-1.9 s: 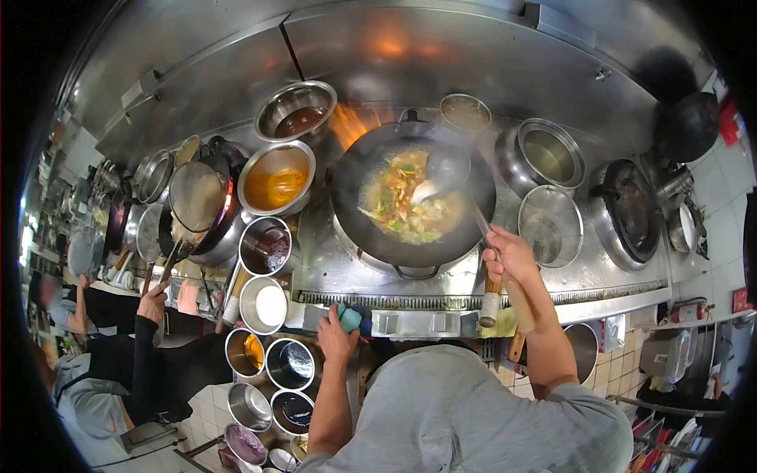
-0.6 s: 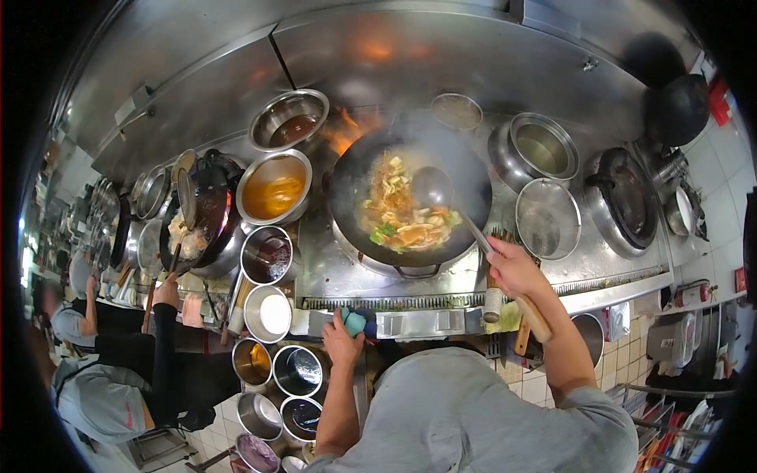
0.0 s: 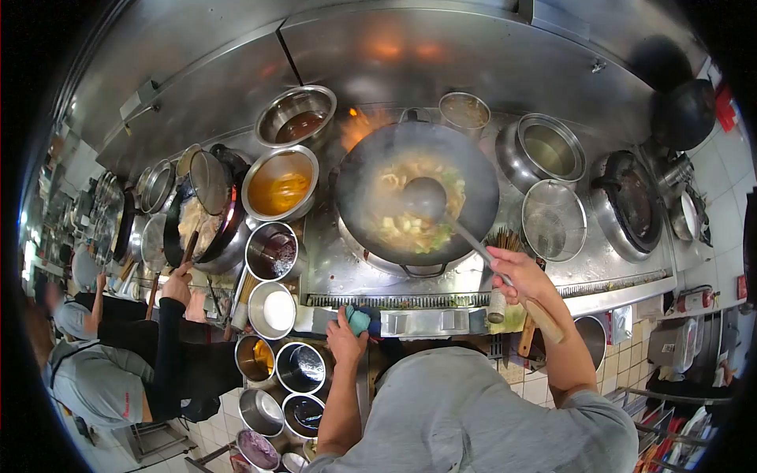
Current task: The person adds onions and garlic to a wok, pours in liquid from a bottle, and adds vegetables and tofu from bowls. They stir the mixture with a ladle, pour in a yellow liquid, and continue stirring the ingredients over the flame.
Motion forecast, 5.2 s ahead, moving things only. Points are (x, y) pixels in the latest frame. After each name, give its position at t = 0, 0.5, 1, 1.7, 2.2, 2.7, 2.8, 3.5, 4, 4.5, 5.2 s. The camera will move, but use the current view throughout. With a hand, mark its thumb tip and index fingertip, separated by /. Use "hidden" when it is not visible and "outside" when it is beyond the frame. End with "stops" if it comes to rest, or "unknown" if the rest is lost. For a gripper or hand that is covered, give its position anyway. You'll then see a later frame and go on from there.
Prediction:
long metal ladle with wooden handle: (473, 242) (473, 251) (463, 249) (478, 236) (468, 234) (458, 236) (474, 236) (482, 231) (480, 239) (482, 231) (466, 218)
left hand: (364, 334)/(341, 308) (364, 334)/(341, 307) (364, 336)/(341, 308) (400, 350)/(389, 336) (471, 352)/(466, 343) (469, 346)/(466, 335) (466, 347)/(463, 335) (374, 352)/(365, 349) (365, 342)/(348, 309) (355, 323)/(331, 304) (362, 325)/(337, 307)
right hand: (491, 262)/(484, 248) (491, 265)/(483, 255) (480, 263)/(473, 251) (499, 258)/(492, 246) (496, 251)/(488, 243) (483, 254)/(475, 244) (499, 253)/(491, 244) (489, 253)/(490, 235) (491, 264)/(491, 246) (487, 270)/(496, 241) (467, 241)/(474, 220)

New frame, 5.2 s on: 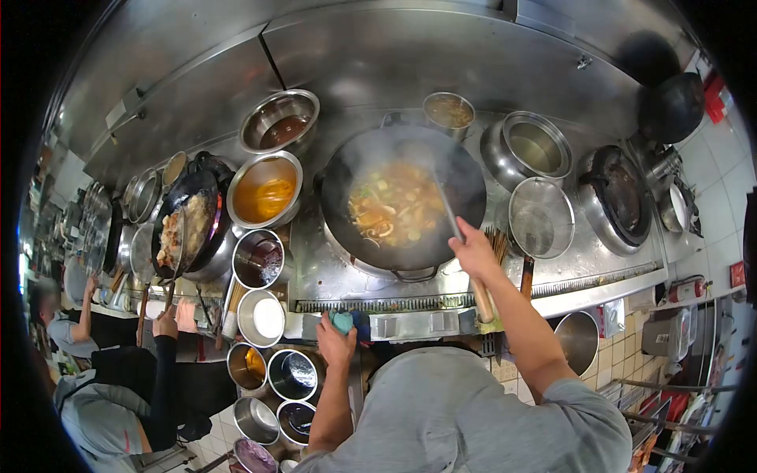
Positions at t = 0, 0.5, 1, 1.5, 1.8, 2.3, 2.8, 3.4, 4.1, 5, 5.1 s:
long metal ladle with wooden handle: (452, 220) (454, 213) (450, 243) (455, 281) (471, 234) (455, 246) (457, 247) (436, 232) (537, 220) (527, 115) (529, 113)
left hand: (352, 330)/(326, 313) (352, 330)/(326, 312) (352, 330)/(326, 312) (352, 330)/(326, 312) (352, 330)/(325, 313) (352, 331)/(325, 313) (352, 331)/(324, 313) (352, 331)/(326, 313) (359, 336)/(336, 316) (371, 341)/(341, 315) (373, 347)/(343, 325)
right hand: (453, 242)/(460, 221) (452, 227)/(455, 201) (502, 276)/(477, 251) (492, 325)/(486, 292) (477, 263)/(481, 235) (466, 273)/(468, 251) (471, 286)/(475, 262) (455, 257)/(445, 228) (538, 269)/(546, 248) (524, 108)/(527, 114) (524, 109)/(527, 115)

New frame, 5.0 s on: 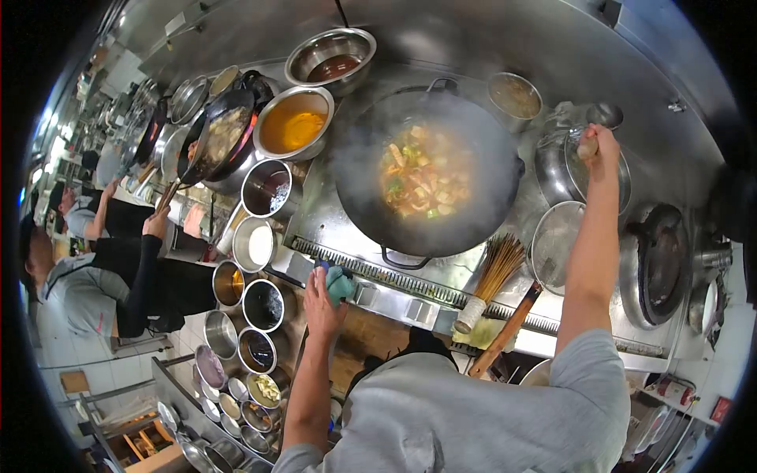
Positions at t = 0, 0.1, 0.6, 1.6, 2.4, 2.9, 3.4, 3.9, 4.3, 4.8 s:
long metal ladle with wooden handle: (595, 132) (598, 131) (610, 223) outside outside outside outside outside (411, 422) (528, 265)
left hand: (341, 302)/(319, 269) (340, 309)/(316, 278) (354, 408)/(345, 406) outside outside outside outside outside (323, 421)/(324, 422) (350, 325)/(325, 296)
right hand: (594, 123)/(595, 131) (593, 124)/(594, 132) (585, 252)/(597, 240) outside outside outside outside outside (462, 460)/(436, 419) (537, 304)/(535, 269)

